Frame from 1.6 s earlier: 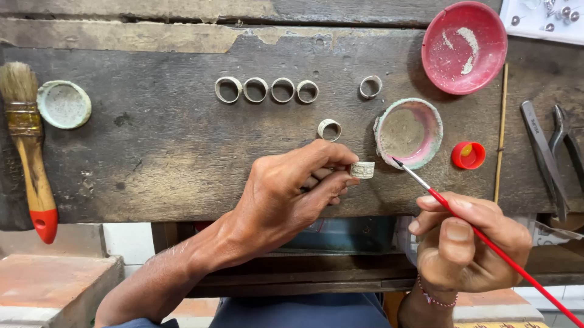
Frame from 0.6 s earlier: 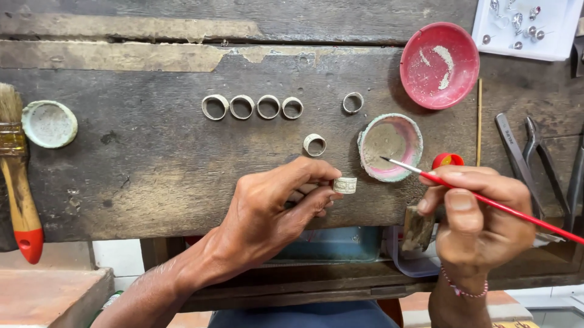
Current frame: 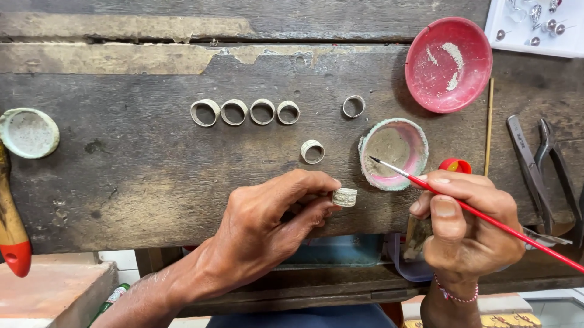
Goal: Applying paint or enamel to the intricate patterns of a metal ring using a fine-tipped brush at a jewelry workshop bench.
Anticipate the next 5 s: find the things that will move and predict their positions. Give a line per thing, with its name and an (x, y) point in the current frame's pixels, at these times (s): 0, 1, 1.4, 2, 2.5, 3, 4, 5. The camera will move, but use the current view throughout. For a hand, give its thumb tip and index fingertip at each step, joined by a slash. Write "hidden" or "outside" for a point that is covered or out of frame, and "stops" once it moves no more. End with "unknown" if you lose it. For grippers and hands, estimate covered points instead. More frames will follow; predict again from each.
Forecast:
fine red-handled paintbrush: (478, 214) (473, 210) (461, 247) (453, 262) stops
right hand: (445, 192)/(443, 188) (464, 207)/(462, 198) (441, 236)/(441, 226) (429, 239)/(432, 237) stops

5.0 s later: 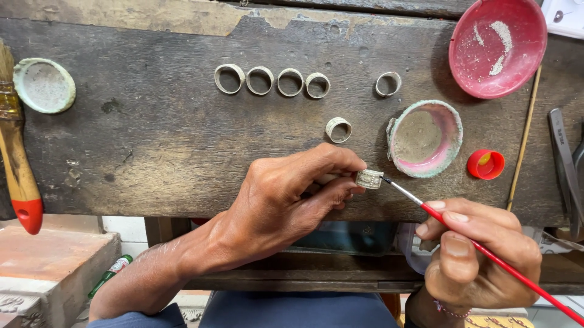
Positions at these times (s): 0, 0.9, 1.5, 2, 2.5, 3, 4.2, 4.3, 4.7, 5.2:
fine red-handled paintbrush: (484, 251) (494, 221) (497, 225) (481, 253) stops
right hand: (458, 227)/(462, 225) (461, 190)/(467, 186) (468, 202)/(472, 195) (457, 232)/(462, 230) (457, 228)/(460, 227) (454, 226)/(459, 224) (454, 229)/(457, 224) (458, 230)/(462, 226) (457, 228)/(457, 223) (458, 228)/(458, 223)

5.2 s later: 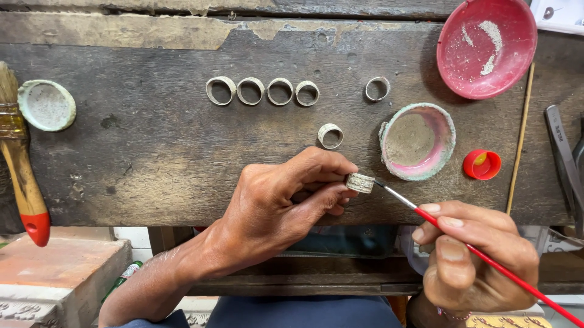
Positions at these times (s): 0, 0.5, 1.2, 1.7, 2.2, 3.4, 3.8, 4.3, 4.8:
fine red-handled paintbrush: (478, 254) (489, 219) (485, 214) (490, 255) (486, 261) (484, 259) (484, 257) (486, 259) (493, 229)
right hand: (452, 231)/(452, 226) (463, 200)/(468, 192) (457, 192)/(461, 184) (469, 241)/(478, 234) (457, 238)/(462, 230) (452, 235)/(459, 229) (455, 234)/(460, 227) (460, 234)/(464, 230) (457, 199)/(461, 192)

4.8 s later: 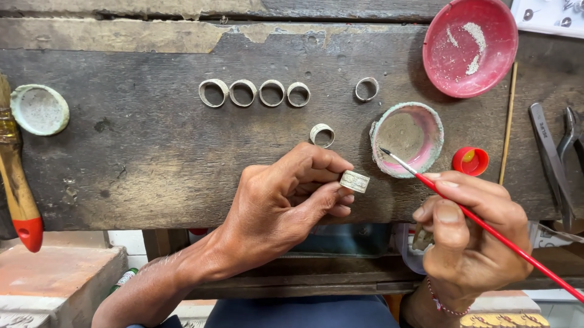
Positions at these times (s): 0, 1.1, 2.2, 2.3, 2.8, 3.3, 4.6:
fine red-handled paintbrush: (482, 224) (480, 252) (473, 256) stops
right hand: (446, 195)/(450, 189) (453, 234)/(460, 226) (443, 232)/(447, 226) (443, 232)/(447, 226) (443, 231)/(449, 226) (447, 235)/(450, 228) (449, 233)/(453, 229)

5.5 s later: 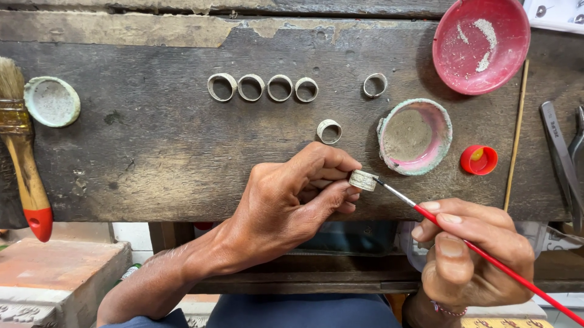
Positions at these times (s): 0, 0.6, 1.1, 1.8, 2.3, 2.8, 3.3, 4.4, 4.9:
right hand: (450, 229)/(451, 222) (457, 233)/(462, 227) (453, 233)/(459, 225) (452, 231)/(452, 222) (449, 231)/(449, 222) (450, 231)/(449, 222) (453, 232)/(453, 226) (455, 234)/(455, 224) (460, 234)/(469, 226)

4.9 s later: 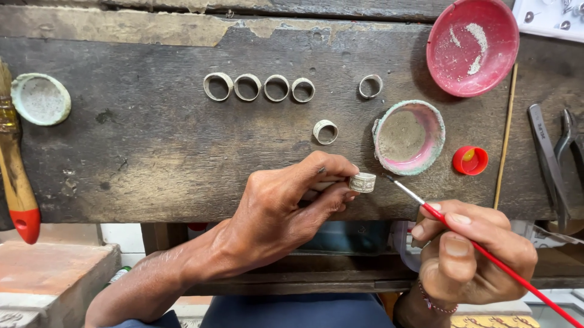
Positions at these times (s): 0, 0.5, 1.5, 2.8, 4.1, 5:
fine red-handled paintbrush: (481, 250) (507, 229) (489, 182) (476, 239) (475, 249) (476, 245)
right hand: (454, 231)/(462, 223) (484, 212)/(498, 207) (464, 167)/(468, 164) (462, 230)/(469, 224) (456, 235)/(464, 232) (459, 231)/(465, 228)

